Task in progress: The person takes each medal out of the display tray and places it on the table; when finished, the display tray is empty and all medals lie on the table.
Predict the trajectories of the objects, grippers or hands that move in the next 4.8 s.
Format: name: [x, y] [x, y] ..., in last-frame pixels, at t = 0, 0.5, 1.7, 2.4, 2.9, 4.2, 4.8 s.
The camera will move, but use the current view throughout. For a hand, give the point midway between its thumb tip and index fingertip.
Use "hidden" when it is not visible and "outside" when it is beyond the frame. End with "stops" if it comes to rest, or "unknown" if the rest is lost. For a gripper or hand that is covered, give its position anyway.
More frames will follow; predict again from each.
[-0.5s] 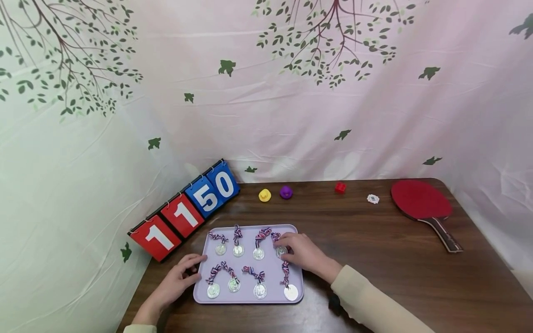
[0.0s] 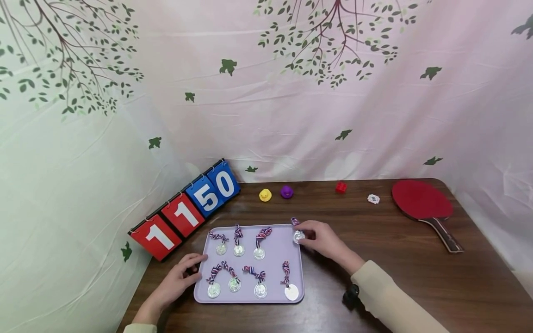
silver medal with striped ribbon: [298, 234] [315, 232] stops
silver medal with striped ribbon: [291, 289] [291, 289] [290, 289] [290, 288] [290, 287] [333, 235] [339, 232]
right hand: [301, 237] [317, 235] [290, 291] [291, 297] [290, 296] [336, 240] [342, 238]

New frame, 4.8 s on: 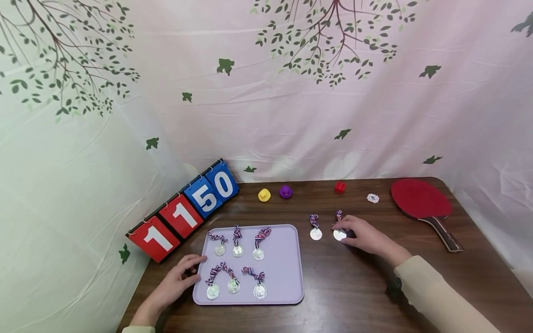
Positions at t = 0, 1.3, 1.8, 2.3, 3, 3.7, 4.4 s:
silver medal with striped ribbon: [258, 252] [258, 252] [257, 251] [256, 251] [259, 252] [289, 243] [356, 228]
right hand: [342, 238] [261, 256] [257, 258] [256, 259] [259, 258] [292, 248] [359, 232]

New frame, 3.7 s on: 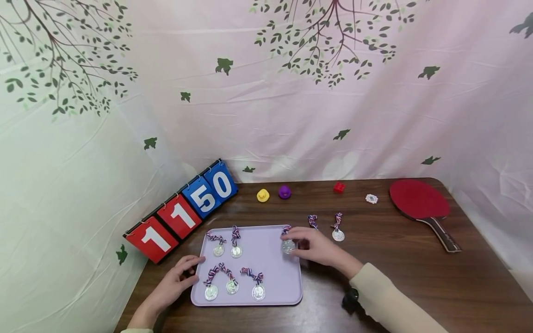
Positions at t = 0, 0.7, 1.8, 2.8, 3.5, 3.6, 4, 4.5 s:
silver medal with striped ribbon: [287, 244] [355, 229] [359, 232] stops
right hand: [291, 249] [357, 233] [361, 238] [280, 277] [257, 300] [258, 301] [260, 299] [262, 297]

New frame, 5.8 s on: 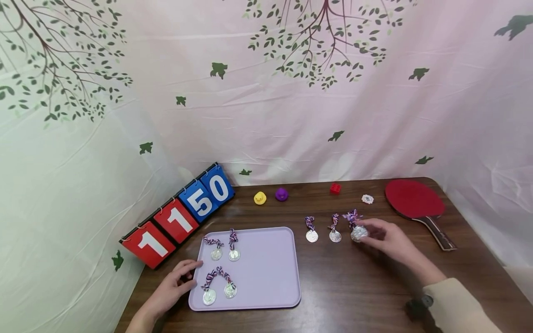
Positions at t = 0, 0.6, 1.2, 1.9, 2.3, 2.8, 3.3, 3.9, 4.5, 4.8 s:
silver medal with striped ribbon: [358, 231] [380, 231] stops
silver medal with striped ribbon: [234, 253] [234, 253] [234, 253] [234, 253] [233, 252] [233, 252] [235, 251] [244, 260] [296, 261] [309, 270]
right hand: [364, 233] [386, 235] [367, 230] [273, 242] [235, 257] [234, 258] [234, 259] [244, 264] [297, 265] [311, 274]

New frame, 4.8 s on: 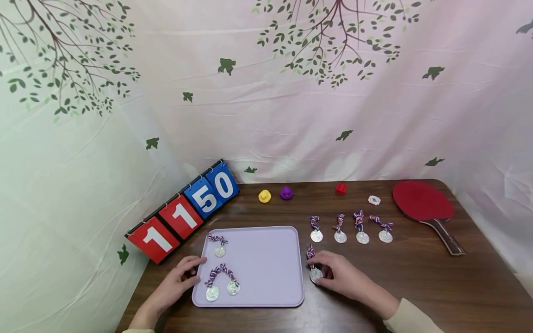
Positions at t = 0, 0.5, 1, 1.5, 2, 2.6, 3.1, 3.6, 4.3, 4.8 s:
silver medal with striped ribbon: [233, 286] [233, 286] [233, 286] [233, 286] [232, 287] [234, 285] [238, 283] [281, 272] [340, 269] [343, 274]
right hand: [316, 275] [317, 281] [287, 285] [245, 293] [233, 292] [236, 292] [240, 290] [283, 276] [344, 271] [348, 277]

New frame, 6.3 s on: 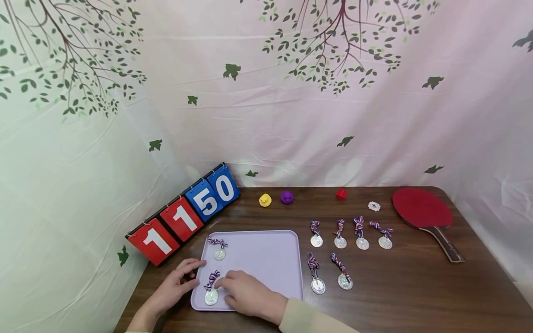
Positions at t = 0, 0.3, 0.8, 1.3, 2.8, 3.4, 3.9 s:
silver medal with striped ribbon: [211, 295] [208, 294] [207, 296] [207, 296] [317, 280] [365, 281] [368, 280]
right hand: [223, 296] [211, 296] [205, 302] [207, 303] [320, 283] [367, 283] [369, 284]

